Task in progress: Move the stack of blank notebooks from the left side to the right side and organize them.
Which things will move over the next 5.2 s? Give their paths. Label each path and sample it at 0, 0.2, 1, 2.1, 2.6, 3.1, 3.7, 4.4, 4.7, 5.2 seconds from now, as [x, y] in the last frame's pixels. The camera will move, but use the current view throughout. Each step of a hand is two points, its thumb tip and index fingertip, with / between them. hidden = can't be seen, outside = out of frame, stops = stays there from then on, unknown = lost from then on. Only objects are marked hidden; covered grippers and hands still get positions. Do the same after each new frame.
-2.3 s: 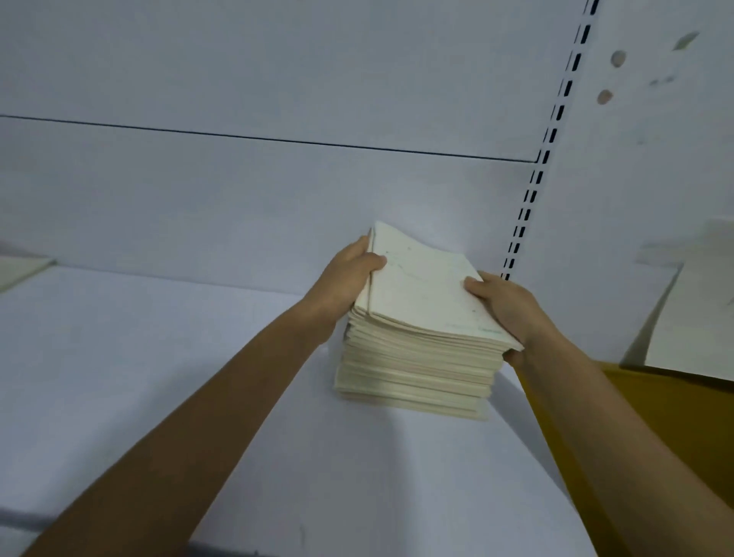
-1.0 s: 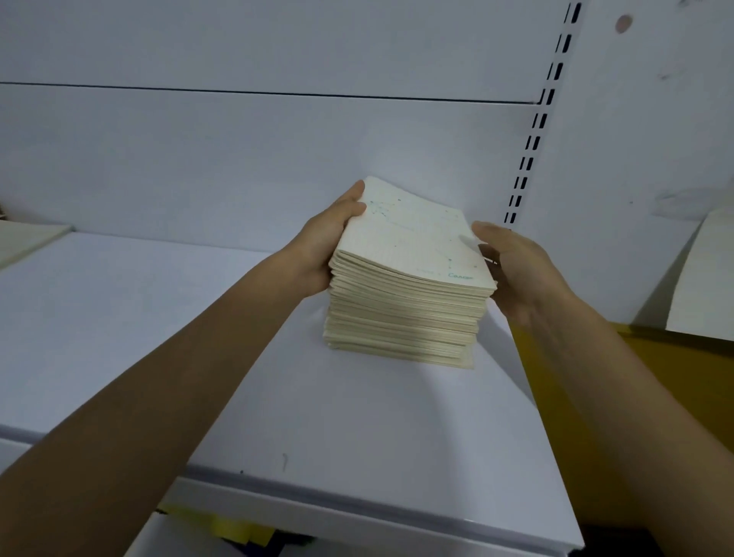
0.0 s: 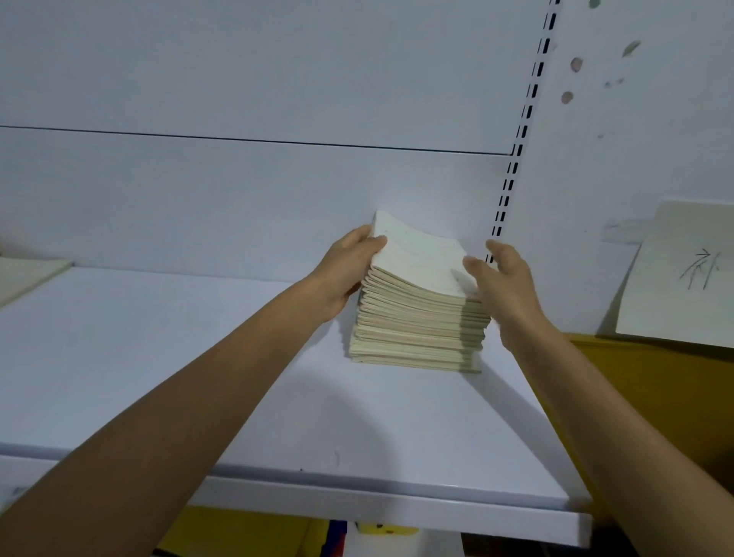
cream blank notebooks: [422, 260] [416, 246] stops
cream blank notebook: [25, 277] [25, 277] [25, 277] [45, 296] outside outside outside outside outside outside
left hand: [384, 241]/[378, 229] [348, 250]/[344, 229] outside outside outside outside outside outside outside outside
right hand: [468, 257]/[485, 239] [451, 255]/[450, 233] outside outside outside outside outside outside outside outside

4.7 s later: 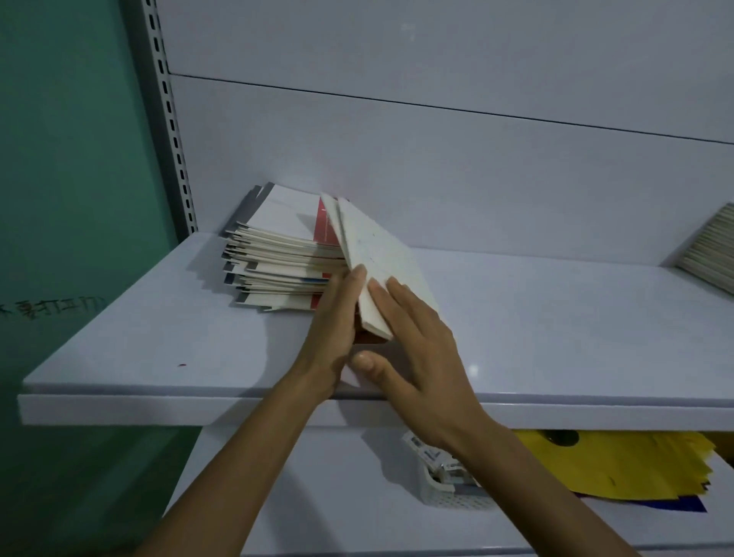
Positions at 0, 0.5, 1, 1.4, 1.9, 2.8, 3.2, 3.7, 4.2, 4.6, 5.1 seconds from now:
cream blank notebook: [341, 239] [488, 204] outside outside outside hidden hidden hidden hidden hidden hidden
cream blank notebook: [382, 264] [521, 263] outside outside outside outside outside outside outside outside outside
left hand: [366, 260]/[380, 257] [484, 301]/[489, 256] outside outside outside outside outside outside outside outside outside
right hand: [362, 351]/[376, 277] [535, 308]/[533, 290] outside outside outside outside outside outside outside outside outside

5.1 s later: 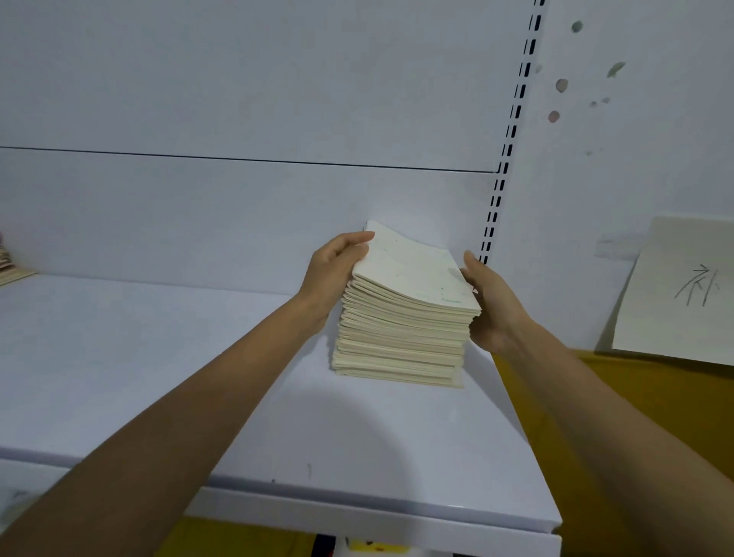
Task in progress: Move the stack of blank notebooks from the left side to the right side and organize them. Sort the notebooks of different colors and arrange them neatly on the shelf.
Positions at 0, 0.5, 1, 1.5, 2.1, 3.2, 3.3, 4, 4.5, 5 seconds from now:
left hand: [363, 246]/[375, 235] [320, 266]/[335, 250] [217, 340]/[221, 316] outside outside outside outside outside outside outside
right hand: [461, 254]/[440, 273] [463, 243]/[454, 236] [268, 324]/[269, 295] outside outside outside outside outside outside outside

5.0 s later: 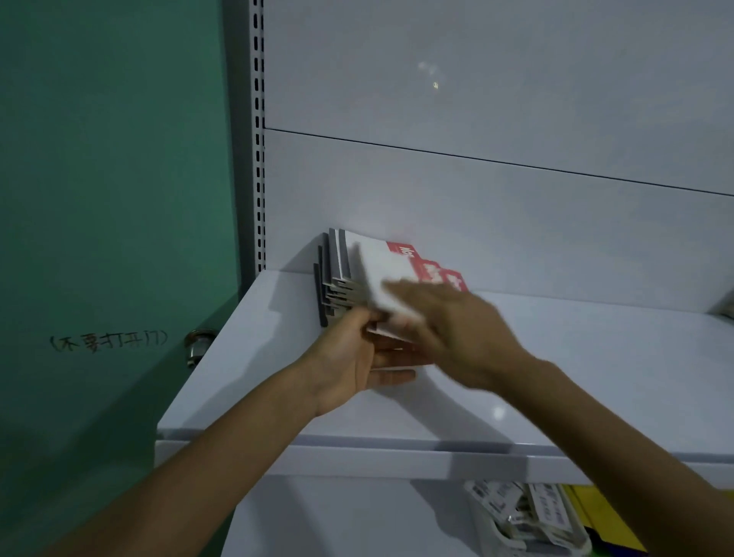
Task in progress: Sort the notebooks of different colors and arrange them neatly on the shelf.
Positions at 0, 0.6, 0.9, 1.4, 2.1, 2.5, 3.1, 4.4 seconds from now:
red and white notebook: [447, 285] [566, 292] outside outside outside [724, 311] [682, 327] hidden
red and white notebook: [401, 289] [503, 309] [677, 336] outside outside [691, 319] [667, 340] [685, 330]
left hand: [386, 307]/[416, 315] [496, 325]/[505, 313] [697, 363]/[710, 352] outside outside [694, 309]/[694, 303] [684, 328]/[638, 307] outside/[713, 346]
right hand: [398, 312]/[389, 268] [569, 338]/[561, 310] outside outside outside outside outside/[724, 325] outside/[731, 327]

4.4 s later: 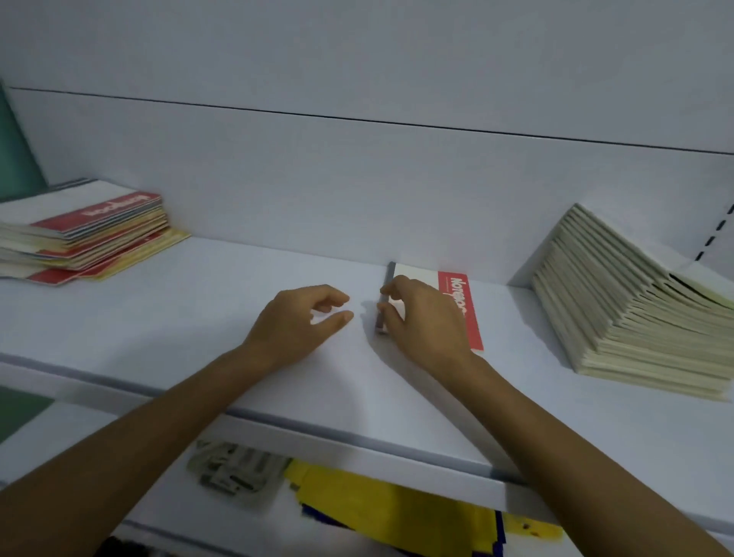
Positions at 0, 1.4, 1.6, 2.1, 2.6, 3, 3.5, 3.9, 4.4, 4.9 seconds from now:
red and white notebook: [80, 207] [80, 207] [79, 209] [29, 229] outside outside [33, 241] [162, 292] [214, 305] [266, 236]
blue and white notebook: hidden hidden [215, 219] [215, 219] [215, 219] [208, 232] [211, 253] [305, 295] [341, 308] [344, 295]
left hand: [354, 314]/[347, 303] outside outside outside outside outside outside [23, 276]/[57, 260] [103, 298]/[117, 276] [192, 223]/[199, 212]
right hand: [384, 298]/[383, 285] outside/[30, 185] outside/[46, 200] outside outside/[23, 190] outside outside outside/[40, 323] [218, 400]/[218, 343] [259, 317]/[292, 299]

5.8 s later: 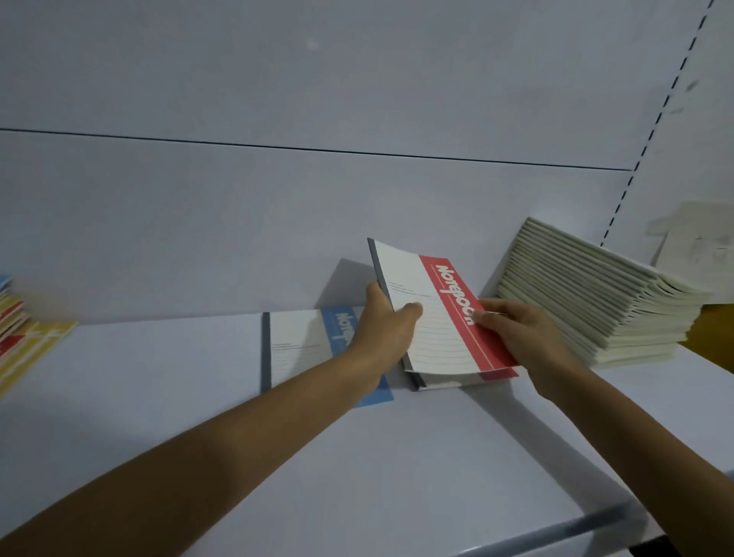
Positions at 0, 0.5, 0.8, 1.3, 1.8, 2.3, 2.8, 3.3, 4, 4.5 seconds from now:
red and white notebook: [438, 312] [426, 345] [422, 341] [410, 338] [419, 313] stops
left hand: [413, 302]/[400, 288] [431, 320]/[402, 297] [431, 315]/[409, 301] [431, 319]/[405, 307] [363, 368]/[348, 362] outside outside outside outside outside
right hand: [474, 309]/[469, 304] [467, 329]/[470, 318] [471, 328]/[471, 317] [471, 328]/[470, 326] [363, 333]/[356, 315] outside outside outside outside outside

